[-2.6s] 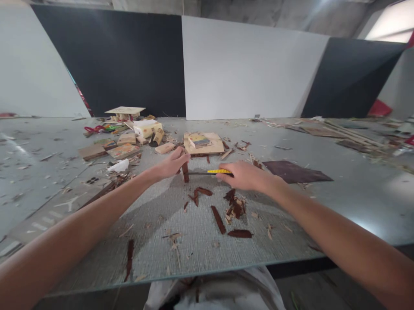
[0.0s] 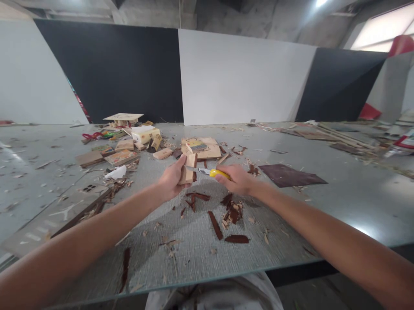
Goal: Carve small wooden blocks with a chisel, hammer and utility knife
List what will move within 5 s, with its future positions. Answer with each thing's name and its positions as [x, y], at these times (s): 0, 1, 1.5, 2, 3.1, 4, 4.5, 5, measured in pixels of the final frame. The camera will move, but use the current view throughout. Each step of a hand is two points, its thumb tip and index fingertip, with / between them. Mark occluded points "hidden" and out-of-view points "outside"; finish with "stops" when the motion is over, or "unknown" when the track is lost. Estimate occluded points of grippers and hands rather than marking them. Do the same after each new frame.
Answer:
small wooden block with dark edge: [189, 168] [192, 167] [186, 166] [189, 166] [191, 168] [180, 159] [190, 169] [180, 158]
yellow utility knife: [214, 173] [230, 154] [214, 173] [214, 172] [217, 165] [221, 155] [214, 167] [246, 140]
left hand: [186, 156]/[192, 163] [190, 155]/[195, 170] [181, 157]/[186, 167] [185, 159]/[190, 170] [188, 155]/[194, 168] [180, 149]/[184, 160] [192, 160]/[192, 172] [181, 145]/[189, 159]
right hand: [214, 177]/[223, 181] [229, 155]/[234, 163] [214, 177]/[224, 182] [214, 177]/[219, 179] [218, 171]/[224, 171] [223, 160]/[230, 168] [217, 173]/[222, 173] [245, 143]/[251, 153]

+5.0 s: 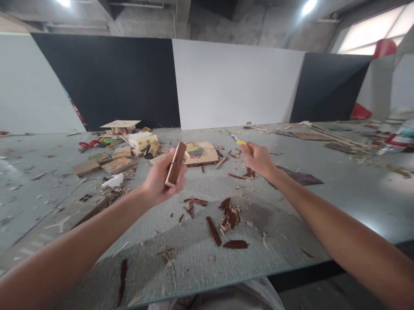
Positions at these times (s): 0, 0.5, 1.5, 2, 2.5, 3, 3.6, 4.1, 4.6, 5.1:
small wooden block with dark edge: [175, 164] [182, 162] [185, 163] [171, 160] [185, 166] [191, 170] [192, 171] [193, 171] [194, 172] [192, 170]
yellow utility knife: [241, 143] [212, 180] [211, 174] [243, 141] [209, 162] [211, 162] [216, 156] [213, 159] [211, 164] [212, 165]
left hand: [176, 152]/[184, 165] [175, 153]/[185, 162] [181, 160]/[186, 170] [171, 154]/[178, 164] [177, 154]/[185, 163] [188, 158]/[186, 166] [188, 160]/[186, 168] [190, 161]/[187, 168] [190, 162]/[189, 168] [187, 160]/[188, 162]
right hand: [240, 147]/[246, 156] [213, 186]/[220, 184] [213, 181]/[217, 173] [241, 144]/[245, 152] [200, 181]/[212, 179] [202, 176]/[209, 179] [209, 170]/[213, 171] [207, 173]/[213, 176] [206, 178]/[213, 181] [206, 180]/[210, 178]

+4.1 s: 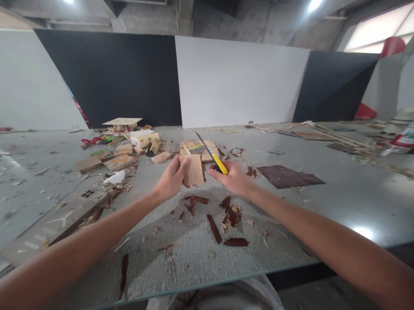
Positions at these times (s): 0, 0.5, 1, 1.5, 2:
yellow utility knife: [215, 158] [212, 163] [213, 164] [214, 164] [214, 167]

